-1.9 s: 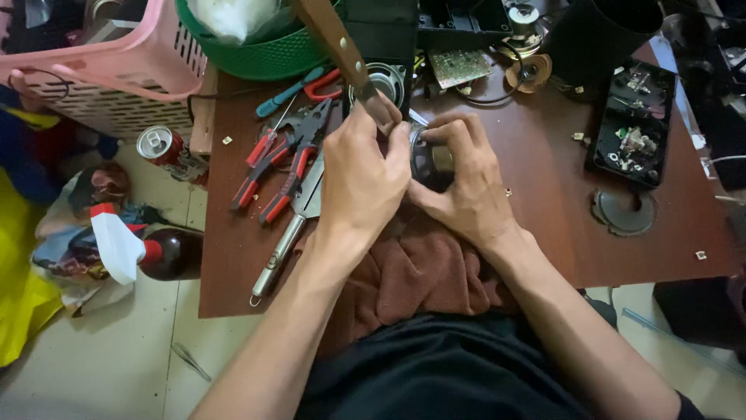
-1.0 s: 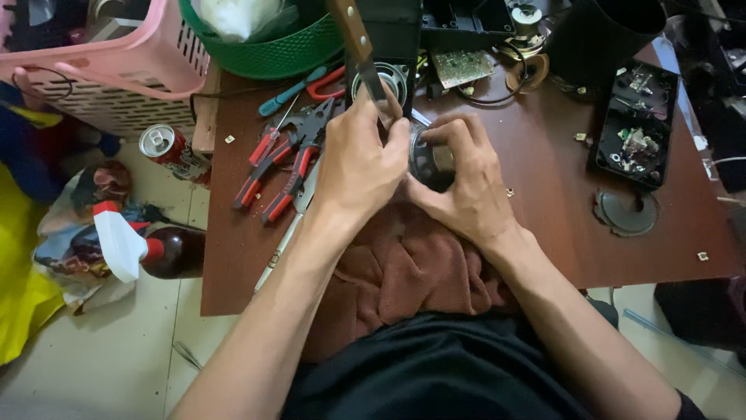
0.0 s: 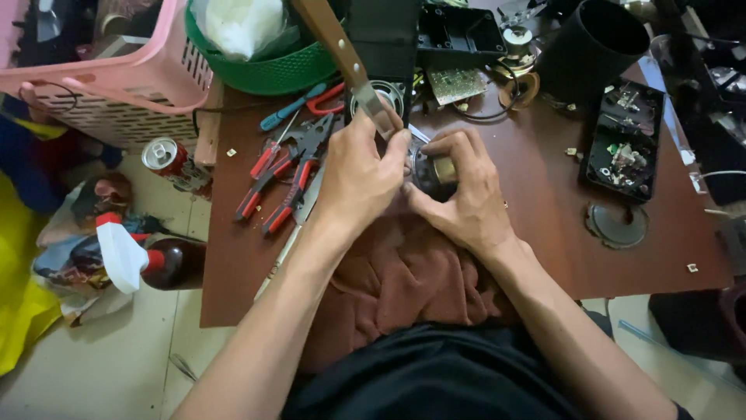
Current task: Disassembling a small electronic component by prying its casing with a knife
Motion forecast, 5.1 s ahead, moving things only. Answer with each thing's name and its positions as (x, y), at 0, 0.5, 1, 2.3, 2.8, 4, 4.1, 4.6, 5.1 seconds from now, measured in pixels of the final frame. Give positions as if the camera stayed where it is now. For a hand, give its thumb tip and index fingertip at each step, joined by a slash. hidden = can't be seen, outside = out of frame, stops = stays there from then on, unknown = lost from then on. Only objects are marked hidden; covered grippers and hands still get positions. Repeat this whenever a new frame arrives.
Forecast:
wooden-handled knife: (351, 64) (348, 50) (374, 57) (363, 68) (373, 55) (336, 97) (325, 104) (323, 111) (339, 100)

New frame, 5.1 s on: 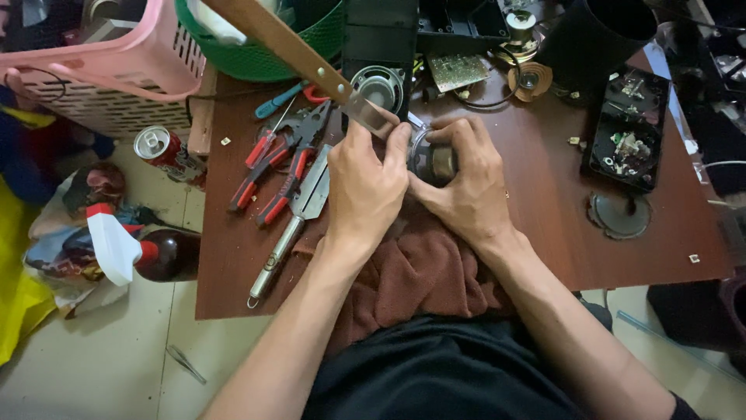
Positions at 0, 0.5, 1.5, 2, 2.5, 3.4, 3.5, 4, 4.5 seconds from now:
wooden-handled knife: (336, 85) (340, 85) (328, 93) (329, 83) (331, 72) (348, 56) (354, 63) (386, 58) (386, 21)
small round speaker driver with metal magnet: (434, 161) (433, 160) (431, 163) (434, 164) (444, 164) (451, 154) (454, 154) (450, 157) (448, 158)
left hand: (403, 123)/(394, 121) (407, 122)/(398, 118) (403, 122)/(396, 117) (407, 126)/(398, 123) (413, 125)/(405, 118) (426, 121)/(421, 118) (429, 130)/(425, 125) (428, 121)/(423, 117) (417, 116)/(418, 113)
right hand: (398, 171)/(430, 139) (402, 172)/(431, 142) (397, 173)/(429, 144) (399, 176)/(427, 146) (406, 178)/(430, 144) (422, 169)/(456, 136) (422, 167)/(457, 134) (414, 173)/(450, 136) (418, 173)/(449, 144)

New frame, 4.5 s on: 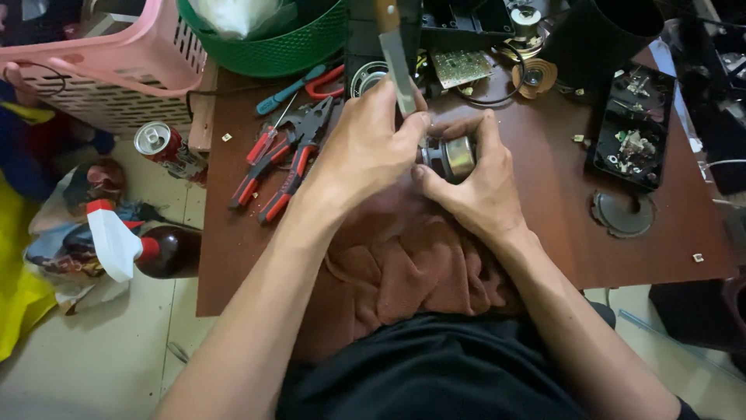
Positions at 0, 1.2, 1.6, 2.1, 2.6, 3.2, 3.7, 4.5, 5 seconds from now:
wooden-handled knife: (388, 16) (387, 29) (373, 22) (368, 70) (331, 105) (327, 92) (353, 87) (383, 74) (381, 45)
small round speaker driver with metal magnet: (450, 156) (451, 156) (449, 156) (436, 160) (433, 158) (462, 152) (461, 155) stops
left hand: (419, 113)/(420, 110) (424, 114)/(418, 110) (423, 126)/(420, 124) (408, 146)/(405, 140) (400, 146)/(396, 140) (418, 128)/(411, 128) (429, 130)/(424, 125) (434, 125)/(427, 126) (432, 124)/(428, 122)
right hand: (420, 171)/(452, 142) (418, 166)/(450, 137) (416, 172)/(452, 135) (402, 178)/(439, 141) (407, 173)/(436, 134) (429, 157)/(477, 132) (420, 171)/(469, 113) (421, 171)/(451, 109) (419, 177)/(443, 119)

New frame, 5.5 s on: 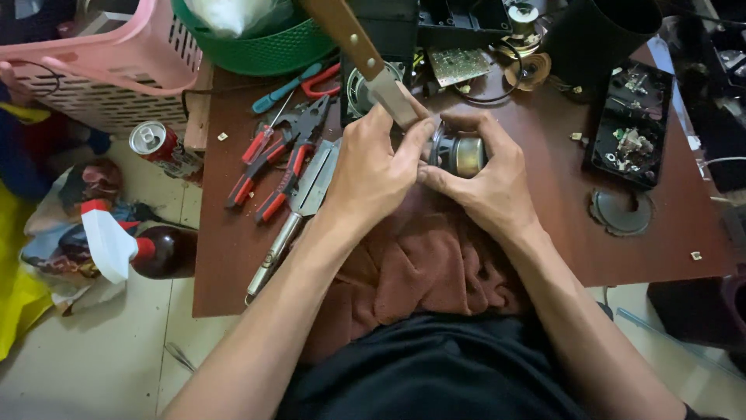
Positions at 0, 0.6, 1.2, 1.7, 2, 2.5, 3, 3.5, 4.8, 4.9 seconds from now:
wooden-handled knife: (366, 60) (379, 45) (391, 46) (385, 70) (383, 54) (358, 61) (371, 43) (356, 41) (357, 100) (365, 110)
left hand: (428, 124)/(427, 121) (433, 124)/(435, 122) (439, 128)/(431, 124) (441, 121)/(440, 121) (436, 131)/(430, 126) (436, 123)/(433, 118) (434, 119)/(432, 115) (435, 118)/(432, 113) (440, 119)/(431, 119) (447, 125)/(444, 123)
right hand: (414, 170)/(442, 115) (421, 166)/(443, 116) (421, 167)/(442, 118) (423, 162)/(445, 112) (421, 167)/(441, 119) (424, 162)/(446, 113) (424, 163)/(446, 115) (428, 158)/(448, 114) (435, 168)/(482, 102) (434, 169)/(484, 111)

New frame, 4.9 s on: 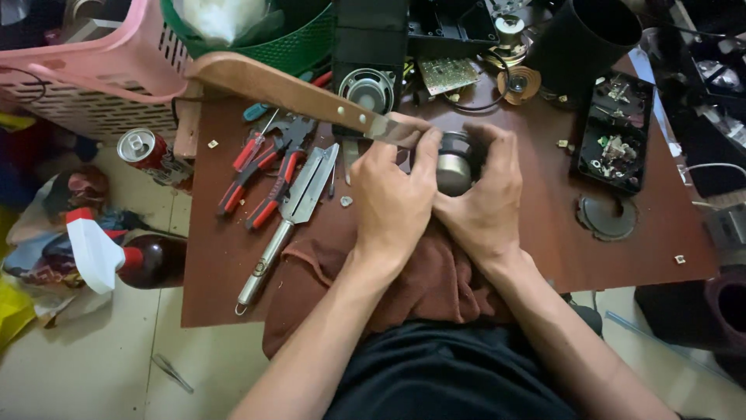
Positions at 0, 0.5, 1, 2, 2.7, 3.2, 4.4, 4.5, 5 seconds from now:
wooden-handled knife: (356, 118) (357, 130) (362, 129) (385, 139) (377, 136) (399, 166) (378, 158) (379, 158) (384, 167)
small round speaker driver with metal magnet: (453, 165) (456, 167) (462, 172) stops
left hand: (436, 133)/(433, 131) (439, 131)/(436, 134) (445, 135)/(440, 138) (471, 142)/(454, 154) (467, 133)/(460, 135) (472, 146)/(466, 147) (456, 139)/(448, 140) (455, 138)/(449, 141) (464, 140)/(458, 146)
right hand: (424, 176)/(472, 119) (430, 176)/(479, 143) (443, 175)/(464, 170) (439, 176)/(457, 179) (440, 174)/(460, 180) (443, 157)/(459, 181) (439, 165)/(459, 179) (436, 167)/(459, 179) (444, 156)/(461, 178)

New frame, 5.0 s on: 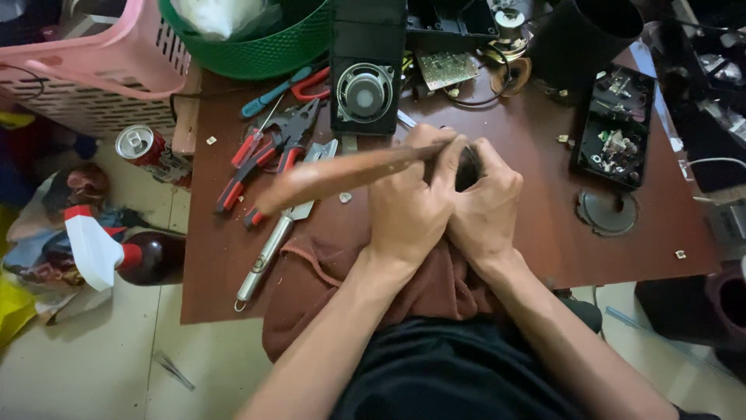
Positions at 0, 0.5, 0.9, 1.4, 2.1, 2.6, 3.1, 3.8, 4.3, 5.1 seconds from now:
wooden-handled knife: (382, 163) (393, 187) (386, 181) (367, 190) (383, 203) (393, 212) (386, 216) (395, 218) (402, 232) (370, 213)
small round speaker driver with metal magnet: (466, 168) (468, 170) (467, 168) (461, 167) (459, 168) (462, 167) (461, 168) (464, 168) (464, 169) (450, 171)
left hand: (463, 136)/(456, 142) (466, 142)/(461, 146) (462, 141)/(456, 143) (449, 144)/(443, 140) (454, 150)/(453, 149) (458, 153)/(453, 151) (456, 152)/(451, 151) (464, 161)/(459, 161) (462, 162)/(456, 166) (437, 146)/(432, 146)
right hand: (443, 153)/(460, 174) (451, 150)/(462, 177) (456, 146)/(460, 171) (444, 159)/(461, 174) (450, 154)/(458, 169) (453, 155)/(460, 170) (451, 155)/(459, 172) (458, 157)/(461, 172) (456, 158)/(458, 172) (419, 185)/(442, 175)

